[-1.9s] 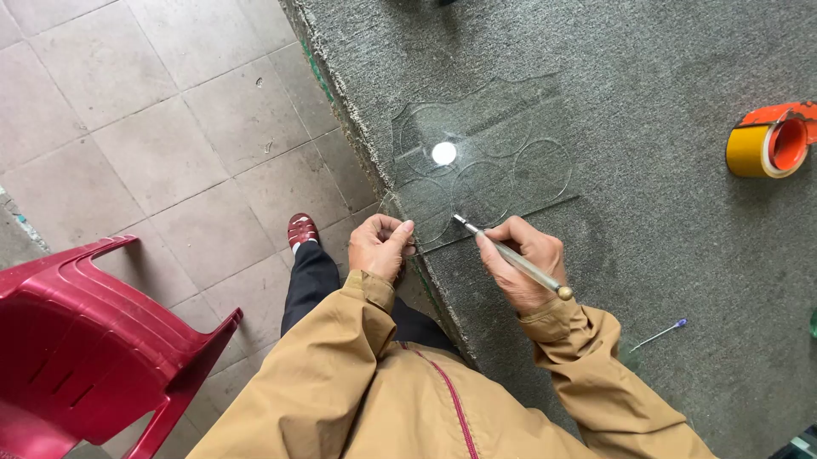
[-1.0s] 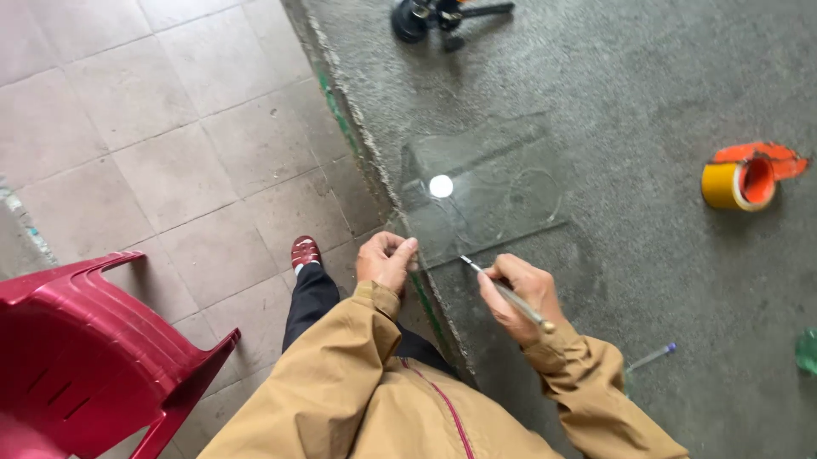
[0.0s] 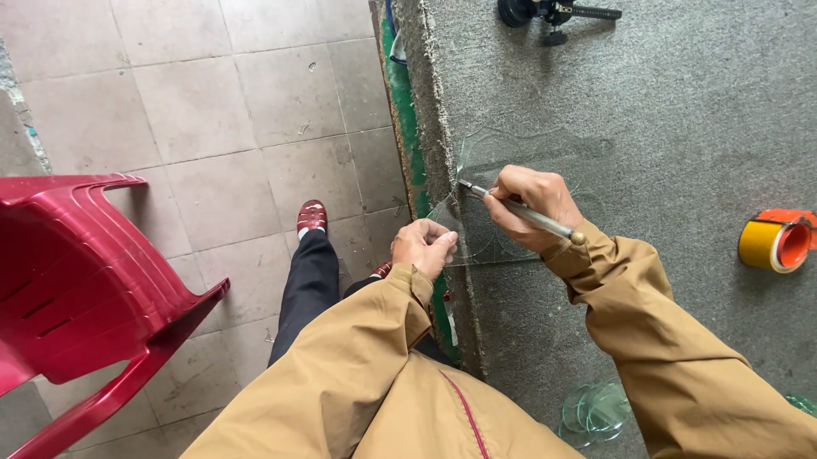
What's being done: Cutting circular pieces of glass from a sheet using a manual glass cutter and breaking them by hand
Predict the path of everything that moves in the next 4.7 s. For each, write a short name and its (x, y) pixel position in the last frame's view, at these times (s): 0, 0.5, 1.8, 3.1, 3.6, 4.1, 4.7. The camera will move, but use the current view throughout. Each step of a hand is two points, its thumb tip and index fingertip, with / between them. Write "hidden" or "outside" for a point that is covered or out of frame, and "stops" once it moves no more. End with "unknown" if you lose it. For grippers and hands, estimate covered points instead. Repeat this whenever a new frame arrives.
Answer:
pen-style glass cutter with brass ball end: (521, 210) (542, 226) (423, 292) (399, 225) (466, 301) (522, 205) (509, 374)
clear glass sheet scored with circles: (523, 195) (523, 193) (495, 207) (501, 217) (505, 208) (504, 205) (521, 207)
left hand: (454, 238)/(452, 240) (451, 234)/(450, 232) (394, 220)/(391, 219) (396, 233)/(395, 234) (408, 220)/(406, 218) (398, 228)/(399, 225) (433, 312)/(437, 299)
right hand: (489, 196)/(502, 203) (511, 210)/(509, 208) (427, 294)/(420, 291) (399, 244)/(398, 233) (455, 312)/(452, 335) (493, 221)/(512, 236) (491, 352)/(476, 346)

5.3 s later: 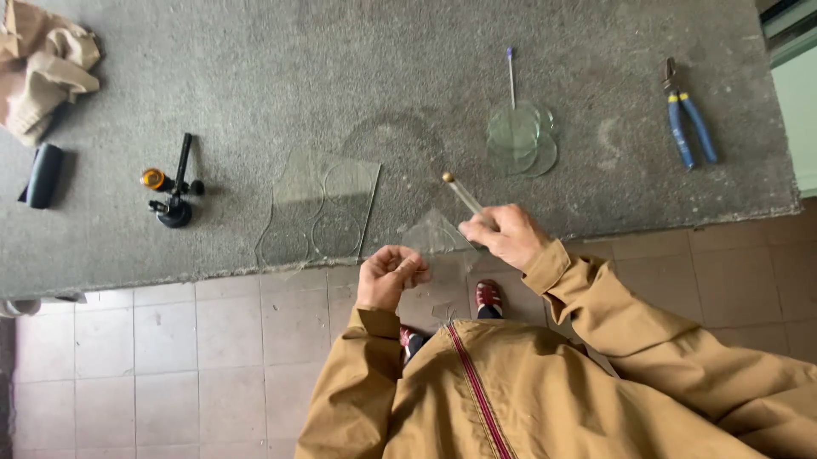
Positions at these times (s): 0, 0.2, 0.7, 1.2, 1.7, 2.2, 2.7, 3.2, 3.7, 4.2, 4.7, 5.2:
pen-style glass cutter with brass ball end: (471, 204) (539, 191) (527, 200) (504, 204) (497, 204) (494, 218) (562, 235) (516, 347) (543, 338) (558, 316) (560, 335) (535, 332)
small clear glass disc piece: (434, 246) (429, 225) (435, 209) (434, 210) (436, 209) (436, 210) (448, 224) (453, 297) (471, 297) (489, 290) (486, 279) (466, 261)
left hand: (420, 254)/(414, 252) (422, 235)/(419, 237) (424, 225)/(394, 225) (433, 223)/(401, 223) (434, 223)/(402, 220) (434, 220)/(400, 221) (446, 234)/(433, 237) (447, 298)/(440, 297) (464, 292)/(454, 290) (486, 294)/(468, 285) (485, 281)/(468, 279) (451, 266)/(447, 270)
right hand: (462, 227)/(471, 236) (518, 188)/(515, 208) (501, 205)/(500, 203) (476, 205)/(482, 204) (471, 206)/(475, 204) (467, 212)/(479, 213) (535, 230)/(545, 249) (514, 342)/(513, 355) (550, 340)/(545, 344) (567, 324)/(561, 325) (564, 333)/(557, 336) (539, 337)/(531, 340)

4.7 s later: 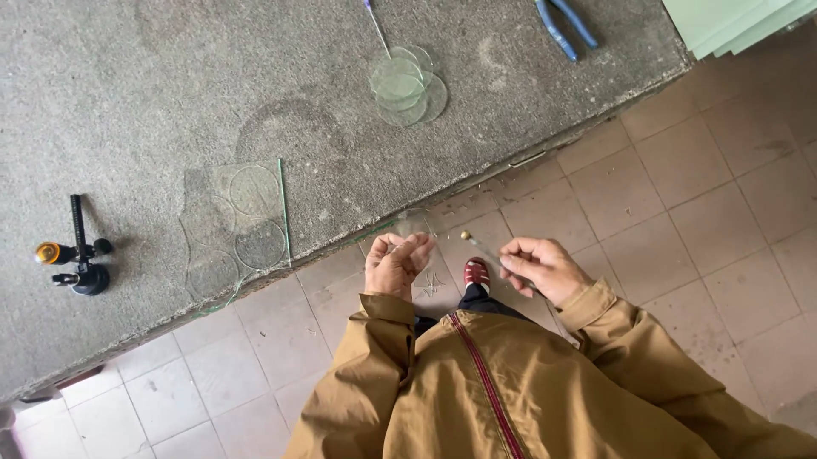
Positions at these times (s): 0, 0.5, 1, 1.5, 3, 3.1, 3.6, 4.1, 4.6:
pen-style glass cutter with brass ball end: (500, 263) (475, 268) (493, 167) (509, 88) (200, 234) (202, 236) (206, 236) (206, 239) (224, 242)
clear glass sheet scored with circles: (236, 229) (236, 229) (236, 229) (236, 229) (271, 213) stops
small clear glass disc piece: (412, 235) (389, 224) (395, 107) (389, 61) hidden hidden hidden hidden hidden
left hand: (417, 237)/(401, 241) (381, 234)/(378, 239) (391, 129)/(396, 134) (365, 92)/(347, 93) (257, 277)/(263, 284) stops
right hand: (503, 260)/(499, 264) (480, 272)/(475, 277) (502, 175)/(496, 173) (495, 111)/(489, 110) (191, 253)/(192, 248) (194, 254)/(196, 249) (195, 250)/(199, 245) (194, 253)/(200, 248) (212, 254)/(218, 248)

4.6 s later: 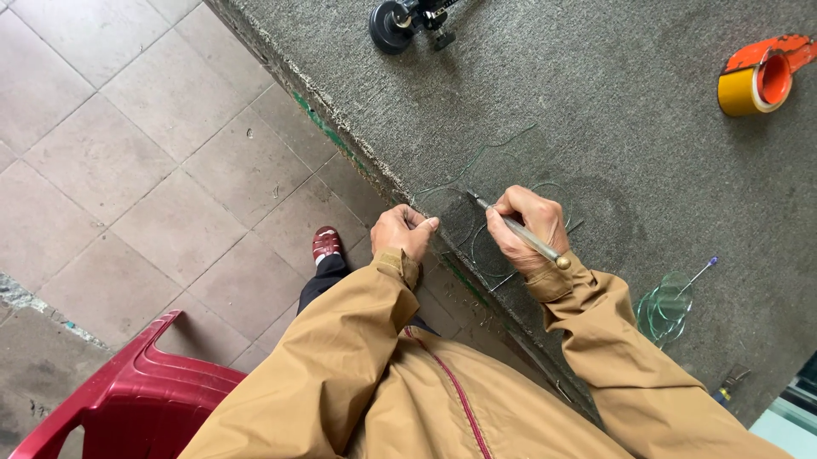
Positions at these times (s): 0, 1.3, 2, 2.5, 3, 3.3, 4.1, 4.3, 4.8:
pen-style glass cutter with brass ball end: (518, 229) (515, 300) (495, 271) (524, 327) (445, 305) (451, 301) (563, 366) (589, 380) (658, 435)
clear glass sheet scored with circles: (495, 208) (503, 207) (487, 215) (487, 219) (473, 216) (475, 215) (504, 218) stops
small clear glass disc piece: hidden hidden hidden hidden hidden hidden (531, 333) (537, 365) (554, 303)
left hand: (433, 224)/(423, 230) (439, 231)/(433, 239) (423, 248)/(415, 253) (422, 250)/(411, 254) (409, 254)/(397, 256) (407, 254)/(396, 256) (533, 354)/(520, 336) (551, 364)/(547, 351) (549, 302)/(541, 296)
right hand: (491, 209)/(503, 218) (499, 271)/(502, 284) (501, 277)/(504, 228) (507, 312)/(506, 310) (450, 312)/(446, 301) (453, 307)/(452, 297) (546, 351)/(536, 354) (566, 371)/(559, 376) (652, 421)/(643, 411)

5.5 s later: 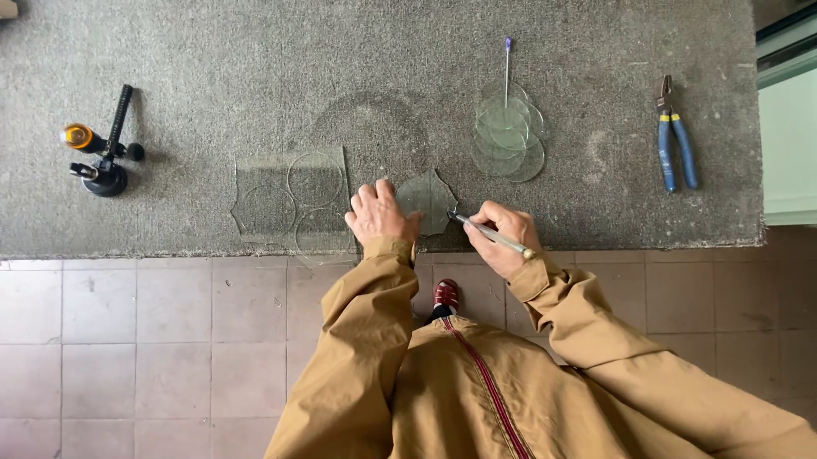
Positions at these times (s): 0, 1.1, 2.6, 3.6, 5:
pen-style glass cutter with brass ball end: (493, 236) (530, 288) (582, 297) (561, 305) (332, 208)
small clear glass disc piece: (425, 204) (461, 225) (512, 239) (479, 127) hidden
left hand: (416, 215)/(390, 195) (449, 237)/(444, 233) (507, 237)/(501, 237) (474, 126)/(454, 106) (308, 247)/(313, 256)
right hand: (470, 226)/(476, 224) (533, 288)/(529, 298) (590, 292)/(582, 302) (560, 310)/(562, 315) (310, 217)/(307, 216)

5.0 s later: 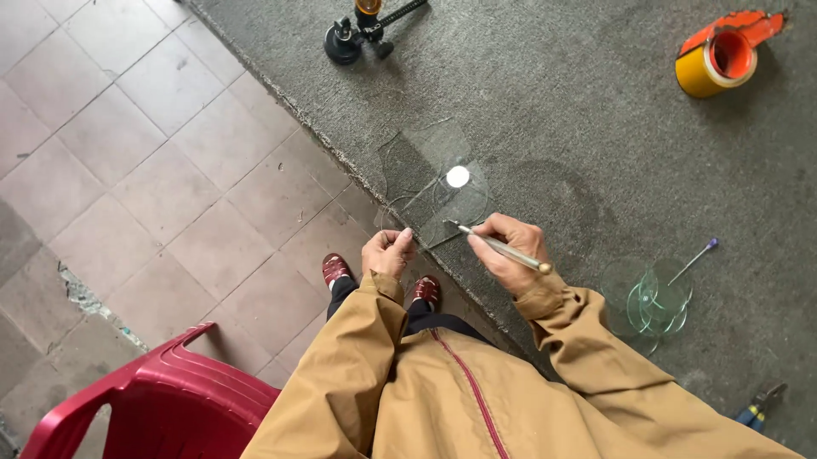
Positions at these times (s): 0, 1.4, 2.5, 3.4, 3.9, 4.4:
pen-style glass cutter with brass ball end: (499, 246) (489, 258) (431, 191) (464, 180) (450, 182) (484, 240)
clear glass sheet scored with circles: (431, 185) (439, 194) (436, 194) (433, 204) (434, 199) (439, 217)
left hand: (410, 229)/(405, 237) (413, 234)/(410, 238) (414, 232)/(412, 235) (405, 243)/(405, 243) (402, 240)/(401, 242) (419, 262)/(417, 264)
right hand: (474, 234)/(474, 232) (462, 247)/(471, 254) (401, 191)/(414, 189) (458, 181)/(450, 174) (446, 198)/(465, 195) (496, 265)/(485, 243)

